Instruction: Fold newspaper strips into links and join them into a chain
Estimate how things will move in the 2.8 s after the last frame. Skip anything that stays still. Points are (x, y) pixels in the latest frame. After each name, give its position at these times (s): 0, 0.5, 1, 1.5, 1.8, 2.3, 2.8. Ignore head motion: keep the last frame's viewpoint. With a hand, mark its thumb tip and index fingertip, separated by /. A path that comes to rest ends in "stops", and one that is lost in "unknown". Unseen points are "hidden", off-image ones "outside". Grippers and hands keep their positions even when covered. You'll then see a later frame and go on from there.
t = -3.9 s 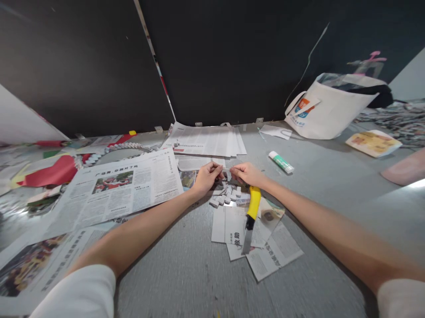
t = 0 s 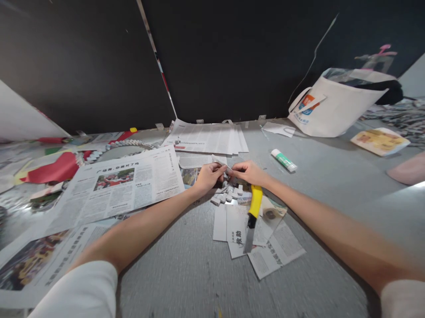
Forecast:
left hand: (230, 165)/(225, 173) (232, 168)/(229, 173) (228, 162)/(225, 171) (232, 170)/(231, 177) (232, 170)/(230, 178) (233, 173)/(228, 183) (233, 173)/(228, 182)
right hand: (227, 173)/(233, 180) (227, 174)/(232, 181) (230, 166)/(231, 172) (230, 168)/(235, 178) (230, 165)/(239, 177) (231, 171)/(220, 167) (233, 167)/(222, 166)

